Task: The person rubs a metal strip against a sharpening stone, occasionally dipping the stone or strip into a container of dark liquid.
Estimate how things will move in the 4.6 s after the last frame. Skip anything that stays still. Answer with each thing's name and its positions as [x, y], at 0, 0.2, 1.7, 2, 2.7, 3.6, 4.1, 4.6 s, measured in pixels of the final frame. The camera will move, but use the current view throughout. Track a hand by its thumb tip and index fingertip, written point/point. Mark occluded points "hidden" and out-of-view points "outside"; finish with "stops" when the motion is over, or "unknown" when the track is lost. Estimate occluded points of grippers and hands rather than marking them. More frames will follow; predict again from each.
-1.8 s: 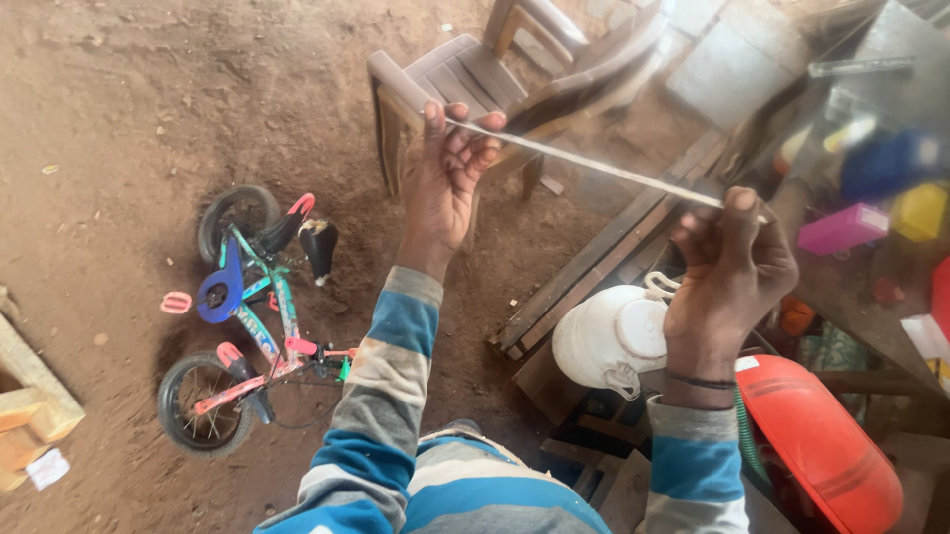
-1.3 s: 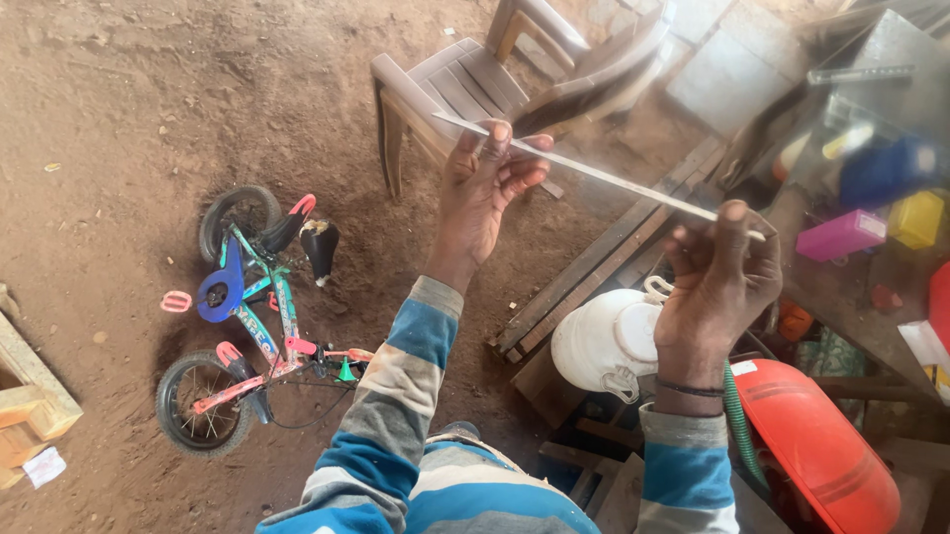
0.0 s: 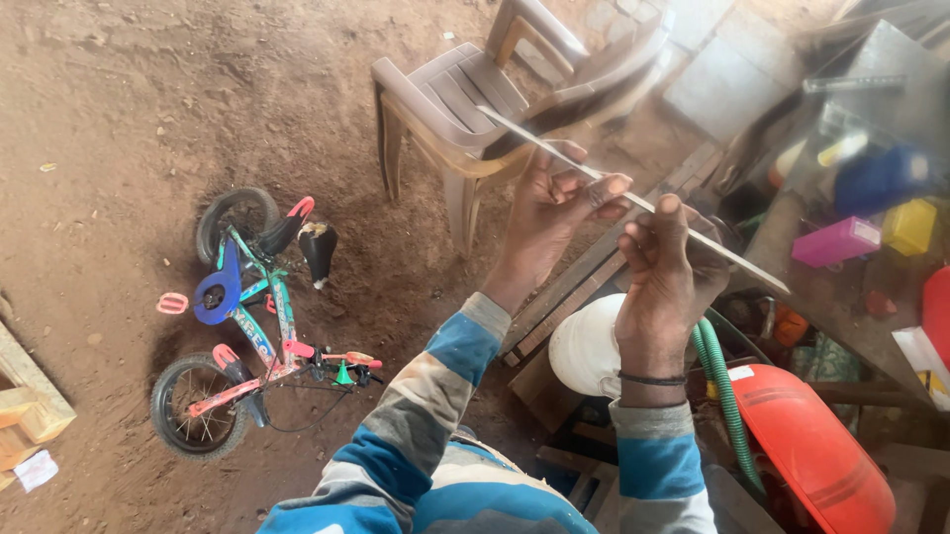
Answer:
thin metal strip: [634, 197] [632, 194] [605, 193] [617, 193] [634, 189] [630, 187] [610, 176] [609, 172]
right hand: [672, 202]/[671, 207] [667, 199]/[663, 203] [644, 191]/[646, 206] [649, 194]/[653, 207] [664, 191]/[671, 202] [659, 189]/[667, 202] [646, 181]/[660, 195] [650, 174]/[648, 193]

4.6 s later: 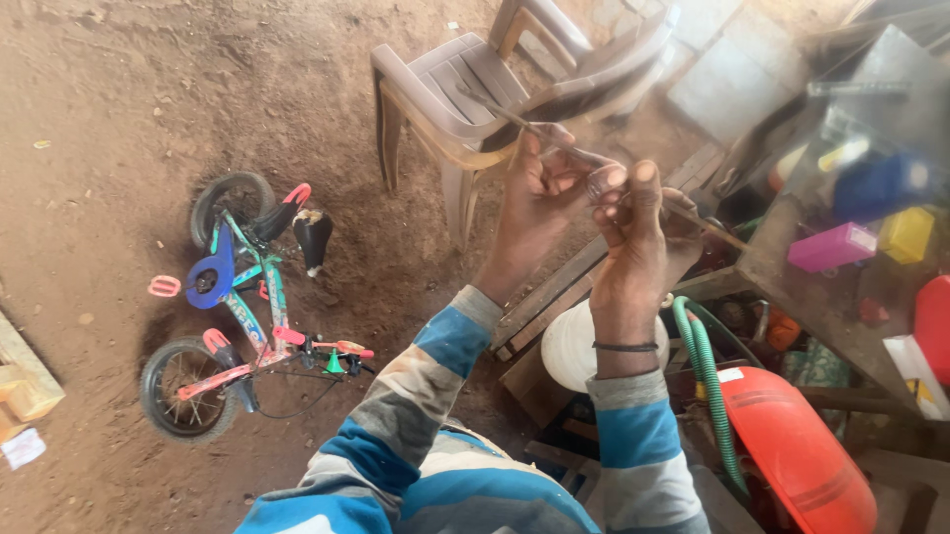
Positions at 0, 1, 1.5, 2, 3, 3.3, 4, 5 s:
thin metal strip: [604, 169] [610, 182] [596, 190] [600, 189] [618, 187] [614, 190] [625, 196] [583, 185]
left hand: [602, 170]/[574, 132] [604, 169]/[571, 138] [575, 164]/[556, 142] [570, 174]/[562, 144] [530, 136]/[547, 139] [606, 171]/[586, 149] [472, 116]/[506, 119] [405, 103]/[462, 116]
right hand: [646, 171]/[643, 191] [642, 177]/[638, 190] [626, 190]/[627, 205] [632, 193]/[636, 205] [664, 195]/[660, 207] [663, 199]/[662, 210] [679, 204]/[672, 217] [779, 257]/[686, 220]

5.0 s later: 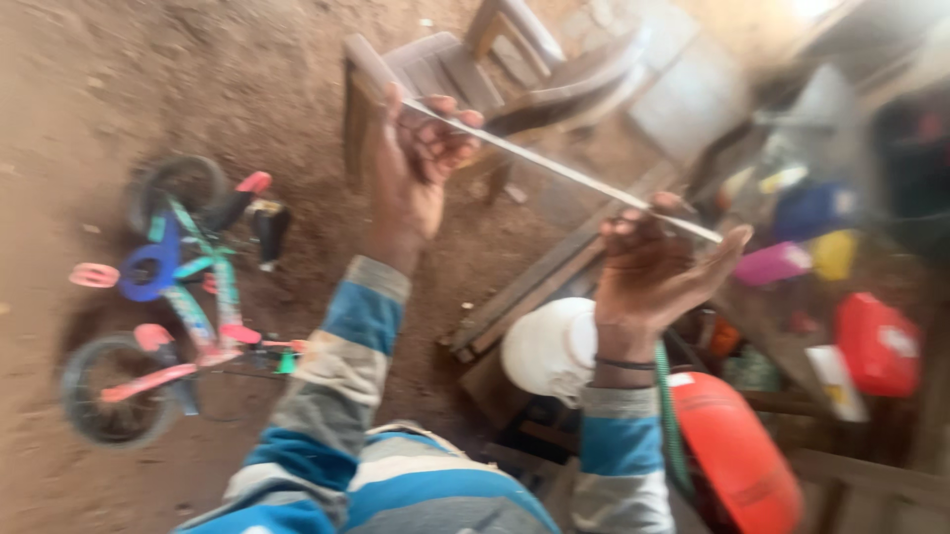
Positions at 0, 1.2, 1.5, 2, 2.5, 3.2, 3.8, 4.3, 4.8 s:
thin metal strip: [561, 168] [490, 184] [509, 175] [512, 181] [507, 175] [506, 174] [464, 162] [453, 150] [457, 153]
left hand: [386, 88]/[443, 102] [318, 121]/[371, 126] [336, 120]/[391, 121] [338, 122]/[399, 125] [333, 116]/[392, 119] [358, 114]/[402, 117] [431, 139]/[431, 130] stops
right hand: [750, 235]/[661, 201] [653, 222]/[605, 214] [685, 201]/[611, 193] [679, 220]/[614, 203] [676, 212]/[609, 198] [664, 211]/[598, 197] [608, 192]/[550, 183] [560, 177]/[542, 183] [562, 177]/[543, 183]

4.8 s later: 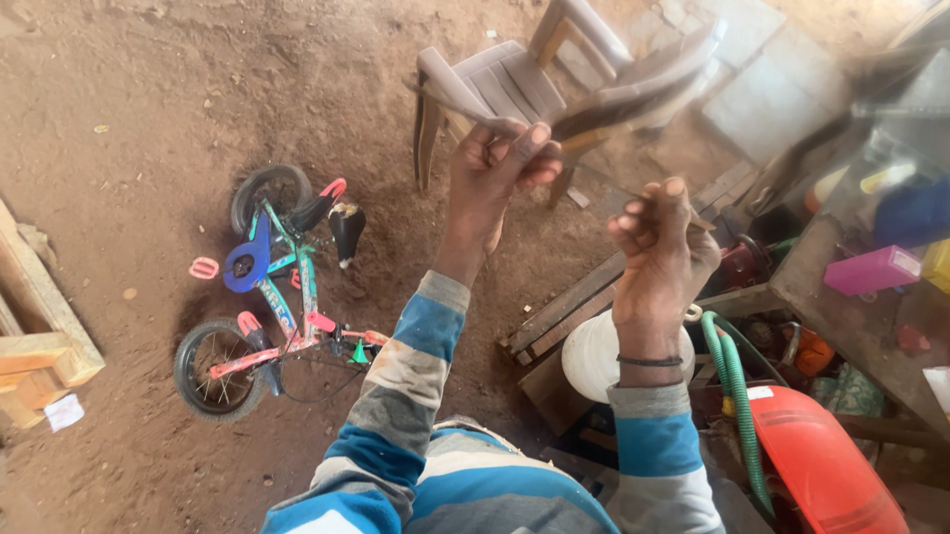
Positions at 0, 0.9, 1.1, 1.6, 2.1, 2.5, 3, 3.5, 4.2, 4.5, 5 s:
thin metal strip: [561, 156] [560, 162] [574, 158] [554, 161] [557, 165] [561, 163] [593, 177] [594, 190] [601, 187] [598, 193] [594, 212]
left hand: [537, 133]/[530, 132] [542, 146]/[531, 134] [550, 148]/[540, 128] [539, 145]/[524, 132] [539, 144]/[523, 134] [543, 140]/[527, 134] [584, 164]/[566, 151] [587, 177]/[565, 164] [603, 178]/[576, 161] [596, 184]/[575, 164] [496, 153]/[511, 163]
right hand: [676, 189]/[649, 194] [678, 197]/[657, 203] [692, 182]/[667, 191] [656, 182]/[646, 192] [648, 190]/[639, 196] [647, 194]/[641, 194] [658, 191]/[658, 197] [627, 192]/[621, 196] [631, 192]/[627, 194] [629, 205]/[620, 205] [629, 219]/[633, 222]

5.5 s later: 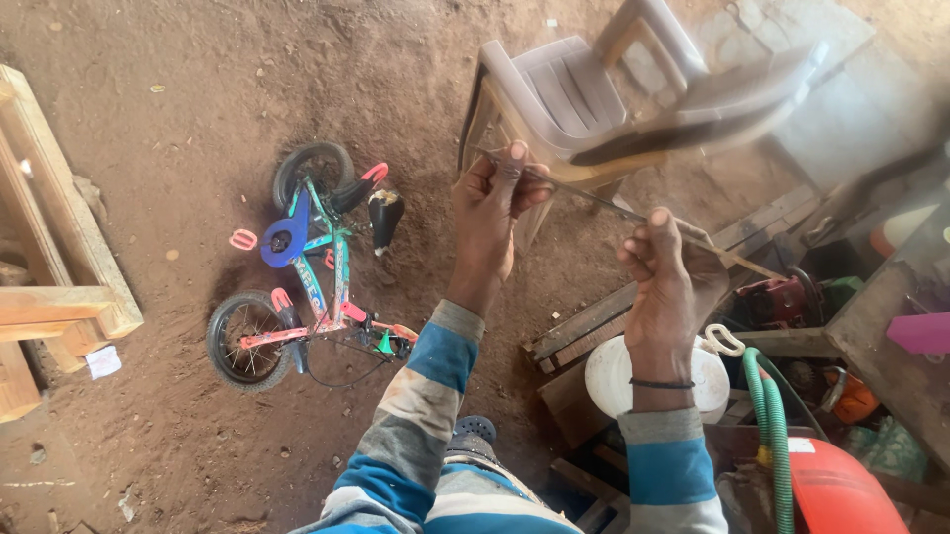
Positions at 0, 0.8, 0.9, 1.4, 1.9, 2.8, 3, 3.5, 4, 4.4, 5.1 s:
thin metal strip: [631, 215] [641, 215] [634, 209] [602, 179] [613, 166] [612, 167] [609, 165] [595, 152] [587, 148] [582, 144] [580, 143]
left hand: [516, 151]/[531, 156] [633, 199]/[612, 182] [629, 192]/[600, 174] [528, 131]/[549, 133] [451, 99]/[474, 87] [429, 100]/[458, 96] [424, 102]/[456, 95] [411, 96]/[445, 85] [397, 88]/[429, 82] [392, 85]/[425, 79] [419, 82]/[433, 82]
right hand: [662, 218]/[658, 221] [701, 224]/[699, 229] [705, 226]/[703, 231] [747, 210]/[725, 219] [782, 203]/[746, 209] [802, 210]/[746, 197] [800, 214]/[746, 199] [793, 205]/[746, 188] [783, 198]/[736, 181] [779, 187]/[730, 177] [740, 182]/[717, 186]

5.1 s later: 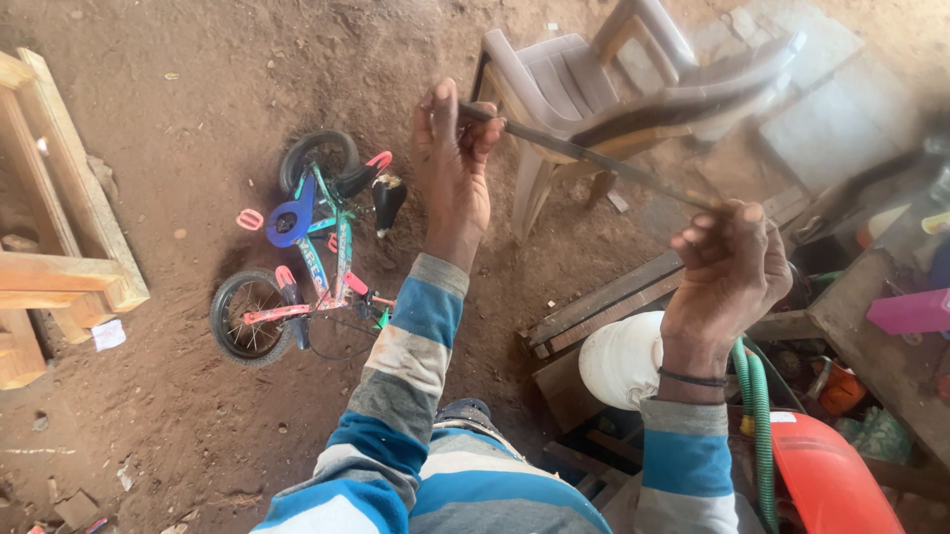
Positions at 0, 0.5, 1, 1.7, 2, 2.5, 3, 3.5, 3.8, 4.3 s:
thin metal strip: [601, 160] [614, 171] [611, 172] [592, 150] [587, 157] [580, 146] [552, 154] [556, 150] [572, 153] [579, 188]
left hand: [443, 90]/[455, 90] [455, 94]/[462, 93] [460, 96]/[465, 100] [492, 110]/[496, 97] [576, 152]/[577, 125] [613, 175]/[608, 157] [529, 130]/[540, 105] [525, 115]/[540, 106] [501, 74]/[514, 64] [492, 84]/[512, 76]
right hand: [755, 208]/[732, 210] [750, 205]/[737, 223] [741, 201]/[731, 226] [694, 165]/[682, 173] [719, 181]/[708, 180] [590, 232]/[608, 181] [596, 232]/[599, 198] [613, 225]/[602, 199] [627, 235]/[619, 199] [644, 264]/[625, 232]

